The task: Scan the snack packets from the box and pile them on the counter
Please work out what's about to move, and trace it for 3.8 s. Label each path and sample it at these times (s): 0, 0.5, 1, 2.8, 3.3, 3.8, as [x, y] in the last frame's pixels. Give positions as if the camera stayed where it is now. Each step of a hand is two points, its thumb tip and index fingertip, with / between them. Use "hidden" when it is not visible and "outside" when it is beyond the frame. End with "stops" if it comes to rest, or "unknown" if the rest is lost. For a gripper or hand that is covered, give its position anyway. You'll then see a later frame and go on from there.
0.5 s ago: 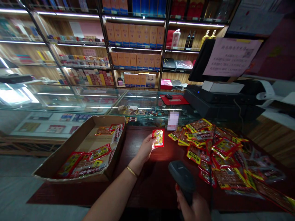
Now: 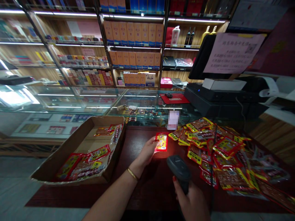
black handheld barcode scanner: [179, 171] [192, 174] [200, 179] [186, 176] hidden hidden
small red snack packet: [161, 142] [160, 146] [182, 155] stops
small red snack packet: [99, 154] [99, 154] [99, 154] [156, 139] [157, 140] [162, 148]
left hand: [162, 142]/[163, 138] [162, 145]/[163, 142] [173, 151]/[173, 141] [157, 141]/[159, 136] [157, 141]/[160, 137] [163, 148]/[164, 143]
right hand: [175, 177]/[174, 183] [187, 182]/[184, 188] [194, 181]/[189, 180] [181, 185]/[180, 200] unknown

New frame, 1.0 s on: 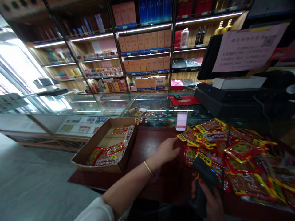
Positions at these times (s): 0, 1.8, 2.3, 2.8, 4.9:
black handheld barcode scanner: [205, 176] [191, 172] hidden hidden [192, 171]
small red snack packet: [115, 149] [163, 138] [164, 138] [169, 146] [188, 150]
clear snack packet with bold lettering: [106, 162] [106, 162] [106, 162] [106, 162] [105, 129]
left hand: [179, 148]/[179, 140] [164, 139]/[166, 135] [165, 139]/[167, 135] [170, 145]/[172, 142] [110, 132]/[108, 129]
right hand: [198, 177]/[195, 176] [185, 179]/[185, 193] unknown

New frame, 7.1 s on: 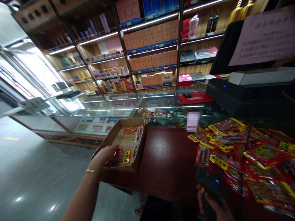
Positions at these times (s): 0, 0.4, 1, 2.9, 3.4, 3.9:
black handheld barcode scanner: [210, 184] [207, 182] [197, 180] hidden [201, 178] [200, 177]
red snack packet with green label: hidden hidden [163, 163] [205, 156] stops
right hand: [204, 190]/[200, 191] [201, 188]/[198, 189] [193, 188]/[192, 195] unknown

